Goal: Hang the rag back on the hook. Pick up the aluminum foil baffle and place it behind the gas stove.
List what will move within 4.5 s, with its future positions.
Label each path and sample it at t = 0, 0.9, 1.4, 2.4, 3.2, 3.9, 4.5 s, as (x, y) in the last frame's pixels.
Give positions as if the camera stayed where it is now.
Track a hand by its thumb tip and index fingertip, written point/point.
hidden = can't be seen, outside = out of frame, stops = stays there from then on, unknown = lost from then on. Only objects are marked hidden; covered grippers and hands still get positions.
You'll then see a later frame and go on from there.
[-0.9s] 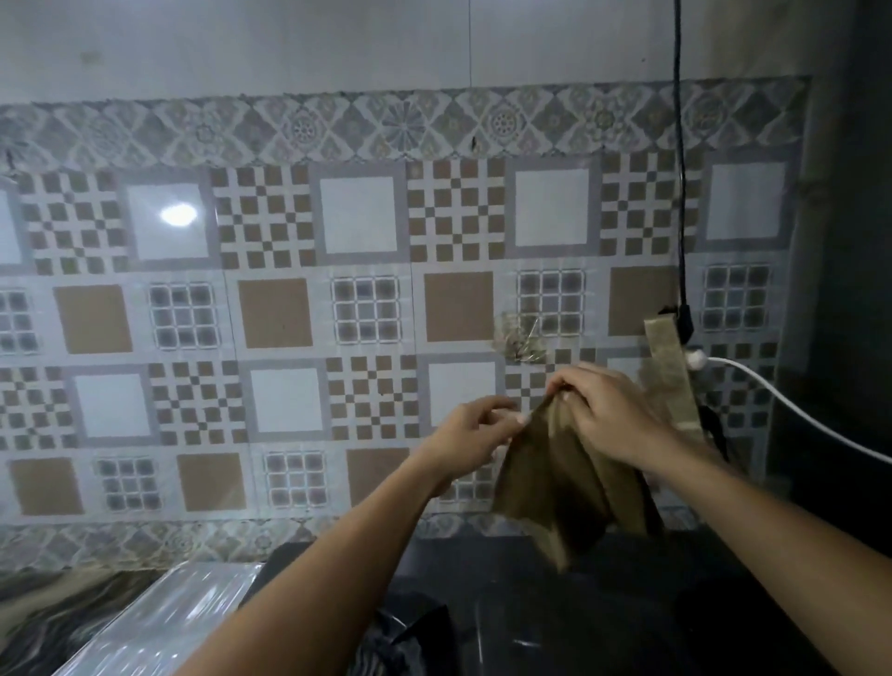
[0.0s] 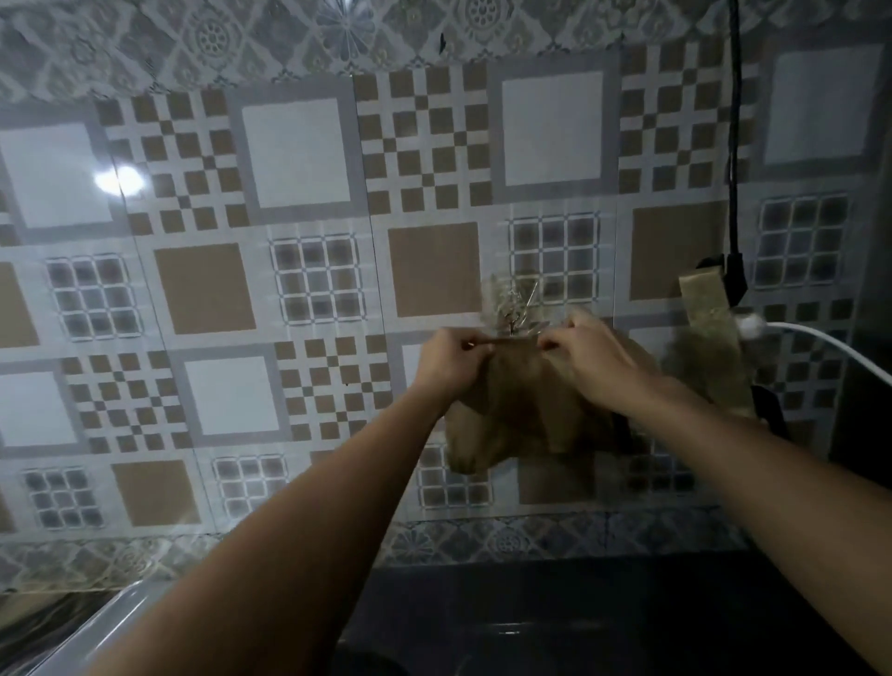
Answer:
brown cloth rag: (523, 401) (513, 384) stops
aluminum foil baffle: (95, 630) (95, 630) (95, 630) outside outside (242, 455) (343, 467)
left hand: (489, 341)/(494, 342) (479, 402)/(491, 373) outside/(118, 639) outside unknown
right hand: (539, 351)/(539, 353) (538, 402)/(535, 379) (246, 624)/(246, 582) outside outside (159, 389)/(147, 375) (372, 427)/(353, 446)

